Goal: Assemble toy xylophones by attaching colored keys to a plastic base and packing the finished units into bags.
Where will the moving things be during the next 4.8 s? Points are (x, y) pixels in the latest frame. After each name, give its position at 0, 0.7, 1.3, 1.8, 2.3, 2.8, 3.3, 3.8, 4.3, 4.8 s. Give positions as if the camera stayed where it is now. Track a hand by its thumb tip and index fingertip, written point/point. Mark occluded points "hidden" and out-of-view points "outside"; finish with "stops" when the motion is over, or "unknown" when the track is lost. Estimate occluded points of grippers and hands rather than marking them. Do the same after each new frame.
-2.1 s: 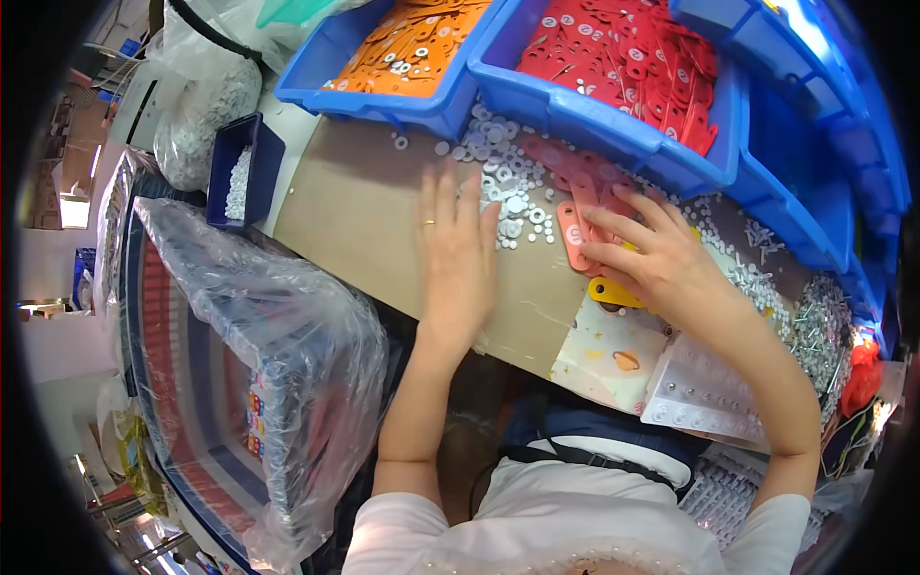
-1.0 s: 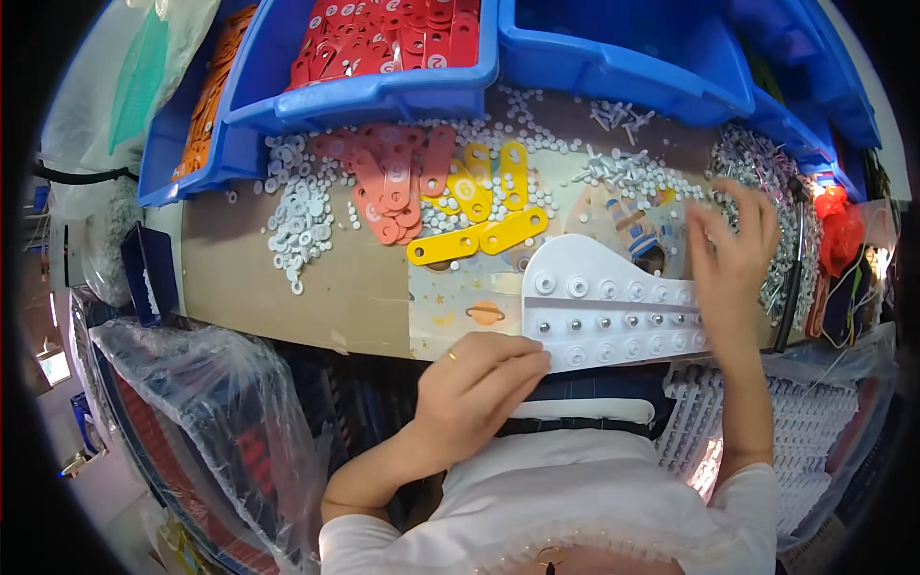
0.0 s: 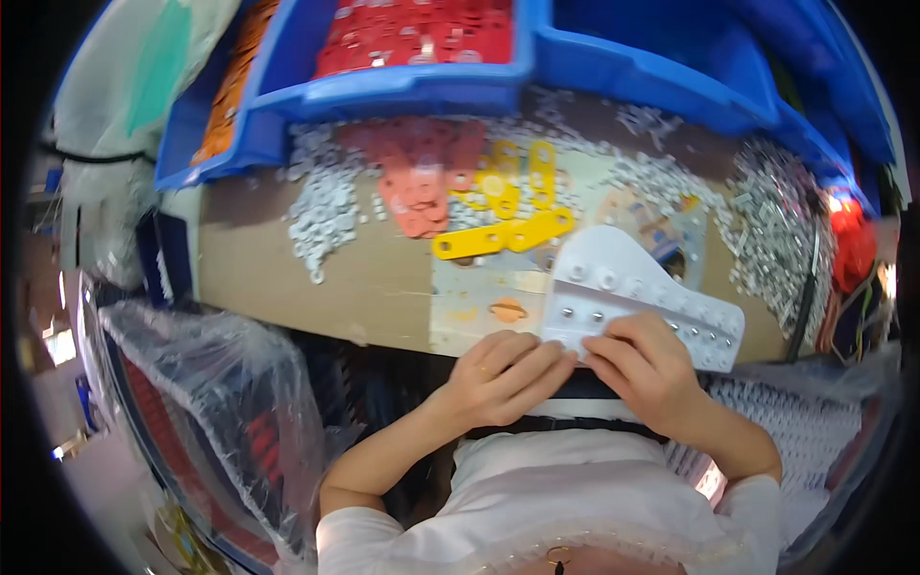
small white washer: hidden hidden (413, 304) (516, 295) (642, 281) hidden hidden hidden hidden hidden
small white washer: hidden hidden (423, 286) (537, 290) (662, 293) hidden hidden hidden hidden hidden
left hand: (543, 368)/(572, 357) (334, 266)/(323, 255) (418, 312)/(407, 293) (409, 294)/(414, 270) (609, 301)/(628, 281) (596, 329)/(638, 302) (631, 306)/(662, 281) (616, 328)/(650, 299) (584, 303)/(595, 276) (362, 228)/(349, 214)
right hand: (595, 363)/(596, 347) (471, 378)/(458, 362) (451, 307)/(436, 283) (520, 341)/(512, 324) (672, 311)/(672, 296) (661, 311)/(667, 289) (663, 317)/(670, 287) (665, 324)/(675, 307) (663, 310)/(669, 291) (555, 314)/(539, 292)

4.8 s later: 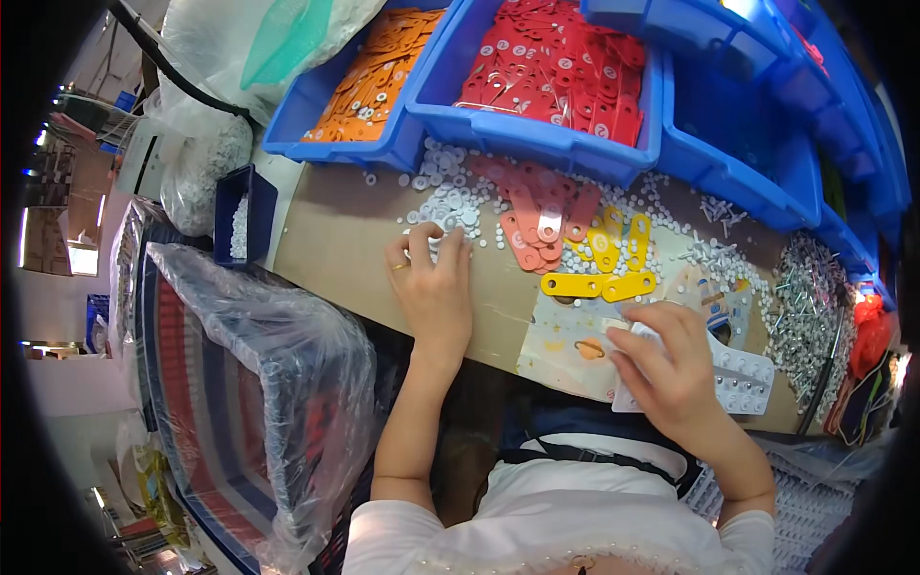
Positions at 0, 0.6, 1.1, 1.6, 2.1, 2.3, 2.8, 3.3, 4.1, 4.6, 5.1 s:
white plastic xylophone base: (697, 371) (697, 371) (692, 362) (693, 362) (691, 362) (687, 352) (696, 350) (696, 350) (696, 350) (684, 361) (679, 359)
small white washer: hidden (656, 380) (666, 397) hidden hidden hidden hidden hidden hidden hidden hidden
left hand: (465, 250)/(457, 234) (643, 383)/(648, 371) (639, 420)/(668, 405) (643, 416)/(676, 397) (644, 422)/(681, 402) (647, 416)/(678, 392) (437, 265)/(431, 253) (454, 261)/(447, 251) (699, 365)/(720, 353) (673, 373)/(706, 360) (662, 381)/(697, 363)
right hand: (623, 355)/(620, 332) (687, 397)/(690, 384) (685, 410)/(692, 402) (683, 410)/(696, 395) (688, 421)/(696, 408) (682, 417)/(690, 406) (602, 335)/(585, 316) (493, 215)/(493, 208) (730, 364)/(734, 358) (711, 378)/(722, 365) (712, 388)/(718, 368)

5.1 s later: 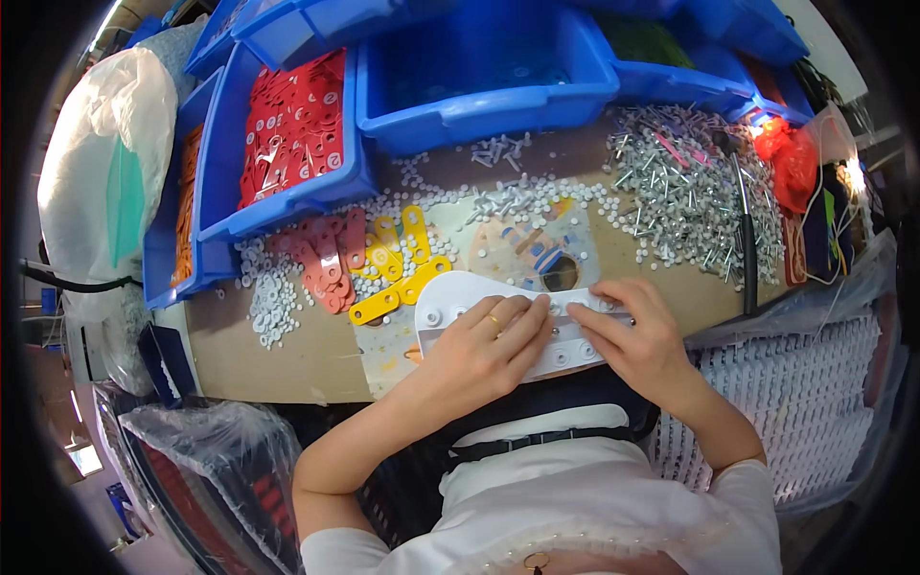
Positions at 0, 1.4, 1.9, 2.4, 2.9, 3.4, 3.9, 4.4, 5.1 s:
left hand: (517, 352)/(544, 318) (276, 320)/(270, 317) (281, 322)/(274, 318) (299, 334)/(291, 329) (510, 379)/(512, 362) (532, 398)/(556, 372) (542, 403)/(565, 369) (291, 345)/(285, 339) (309, 327)/(303, 321)
right hand: (591, 329)/(578, 310) (292, 277)/(280, 276) (329, 261)/(327, 254) (319, 305)/(310, 296) (609, 350)/(608, 340) (595, 366)/(602, 354) (603, 359)/(591, 349) (420, 353)/(388, 350) (309, 279)/(304, 275)

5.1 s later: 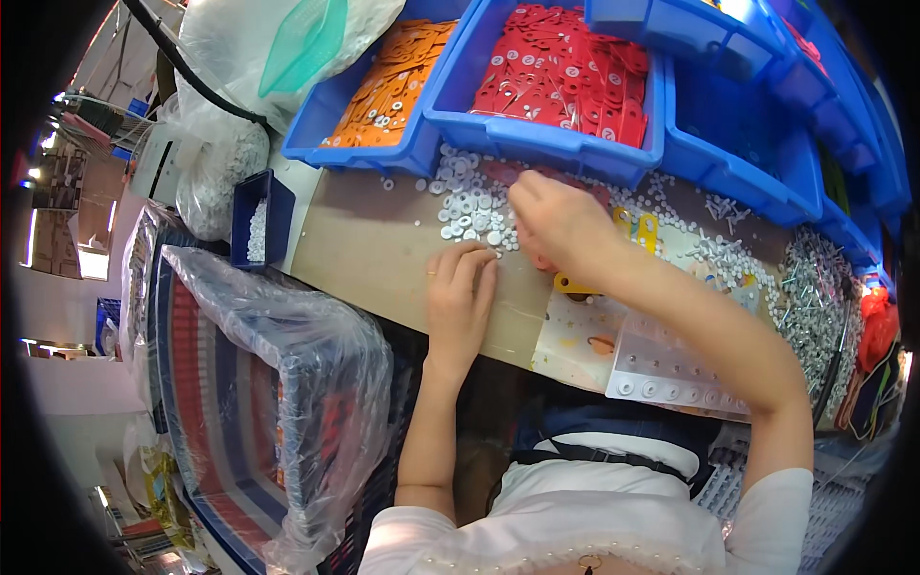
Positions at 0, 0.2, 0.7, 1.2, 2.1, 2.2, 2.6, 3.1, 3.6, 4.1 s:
small white washer: hidden (570, 237) (737, 319) (750, 372) hidden hidden hidden hidden hidden hidden
small white washer: hidden hidden hidden hidden hidden hidden hidden hidden (748, 333) (742, 403)
left hand: (488, 266)/(486, 258) (511, 263)/(511, 253) (496, 314)/(495, 303) (734, 377)/(748, 369) (713, 402)/(737, 380) (717, 403)/(740, 380) (621, 350)/(637, 330) (469, 252)/(468, 236) (556, 301)/(556, 290) (709, 420)/(732, 406)
right hand: (521, 223)/(522, 216) (577, 238)/(578, 220) (737, 333)/(740, 320) (752, 380)/(756, 374) (745, 392)/(753, 381) (746, 393)/(755, 382) (726, 367)/(731, 348) (508, 243)/(499, 238) (750, 343)/(750, 329) (745, 413)/(747, 407)

